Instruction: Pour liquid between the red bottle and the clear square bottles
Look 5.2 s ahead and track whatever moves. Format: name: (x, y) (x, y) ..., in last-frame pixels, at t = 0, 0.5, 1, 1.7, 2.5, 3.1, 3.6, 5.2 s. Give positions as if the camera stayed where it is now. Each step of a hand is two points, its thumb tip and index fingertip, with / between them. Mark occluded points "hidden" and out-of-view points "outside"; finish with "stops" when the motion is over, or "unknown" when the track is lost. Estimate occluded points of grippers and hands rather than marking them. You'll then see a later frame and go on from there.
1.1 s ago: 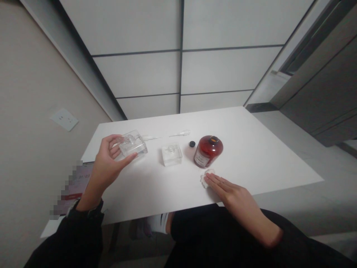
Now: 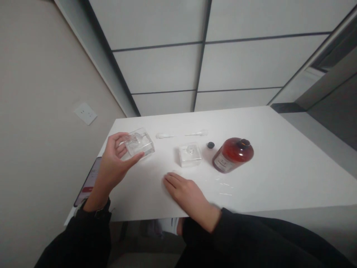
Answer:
clear square glass bottle: (137, 146) (139, 144) (149, 148) (152, 146) (150, 146) (136, 143) (148, 145) (152, 149)
red bottle with label: (233, 155) (233, 155) (233, 155) (241, 136) stops
crumpled white tissue: (205, 184) (211, 177) (273, 168) (255, 169) (233, 171) (235, 168) (237, 166) hidden
left hand: (143, 153)/(126, 137) (145, 152)/(127, 134) (154, 154)/(139, 140) (157, 153)/(142, 139) (157, 154)/(141, 139) (141, 151)/(124, 135) (154, 152)/(137, 137) (155, 156)/(143, 140)
right hand: (168, 186)/(161, 183) (219, 197)/(200, 184) (279, 182)/(259, 169) (231, 146)/(242, 128) (226, 195)/(227, 171) (142, 186)/(148, 164) (230, 190)/(229, 170) unknown

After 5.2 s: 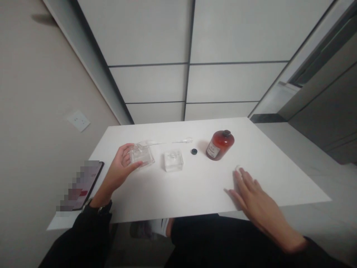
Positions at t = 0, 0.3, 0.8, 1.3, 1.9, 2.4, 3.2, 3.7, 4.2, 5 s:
clear square glass bottle: (141, 155) (137, 156) (128, 155) (139, 152) (131, 154) (124, 150) (133, 151) (135, 155) (131, 161) (148, 171)
red bottle with label: (220, 145) (220, 145) (220, 145) (220, 145) (220, 145) (220, 145) (220, 145) (229, 142) (215, 160) (179, 179)
crumpled white tissue: hidden (161, 181) (163, 179) (243, 173) hidden hidden hidden (264, 161) stops
left hand: (142, 161)/(133, 147) (139, 164)/(129, 149) (132, 161)/(120, 147) (142, 160)/(130, 145) (134, 161)/(122, 146) (129, 156)/(114, 141) (137, 158)/(124, 143) (137, 161)/(124, 145) (134, 169)/(120, 149) (148, 186)/(142, 157)

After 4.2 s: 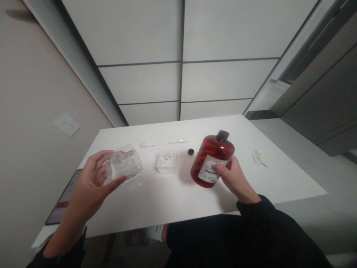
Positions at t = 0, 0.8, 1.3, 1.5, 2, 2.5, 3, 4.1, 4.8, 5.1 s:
clear square glass bottle: (123, 166) (141, 177) (142, 176) (142, 178) (141, 179) (143, 179) stops
red bottle with label: (213, 160) (176, 183) (173, 184) stops
left hand: (126, 175)/(111, 154) (142, 193)/(135, 162) (145, 192)/(144, 160) (144, 194)/(146, 160) (145, 195)/(150, 158) (145, 196)/(153, 157) (147, 196)/(156, 158) (145, 193)/(159, 158) (142, 193)/(160, 158) (140, 195)/(160, 161)
right hand: (214, 165)/(207, 151) (172, 203)/(175, 170) (169, 206)/(169, 168) (168, 207)/(169, 167) (168, 207)/(170, 163) stops

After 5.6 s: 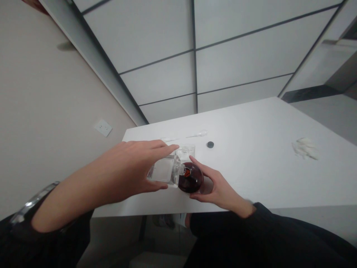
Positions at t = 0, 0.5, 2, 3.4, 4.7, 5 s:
left hand: (161, 183)/(179, 155) (163, 182)/(180, 158) (161, 183)/(179, 157) (162, 182)/(170, 158) stops
right hand: (188, 197)/(187, 155) (189, 198)/(188, 155) (189, 197)/(188, 155) (190, 197)/(188, 156) (190, 197)/(187, 160) (189, 197)/(186, 164)

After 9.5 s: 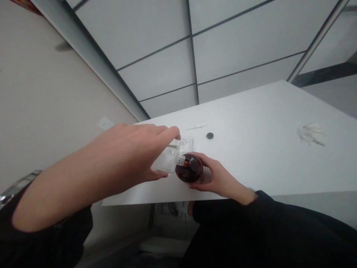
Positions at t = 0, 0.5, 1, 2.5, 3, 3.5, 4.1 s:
clear square glass bottle: (166, 157) (168, 157) (169, 157) (172, 158) (172, 158) (174, 158) (178, 159)
left hand: (157, 171)/(169, 152) (159, 171)/(171, 150) (159, 172)/(171, 152) (163, 170)/(174, 154) (162, 169)/(176, 155) (165, 168)/(177, 155) (165, 170)/(177, 156)

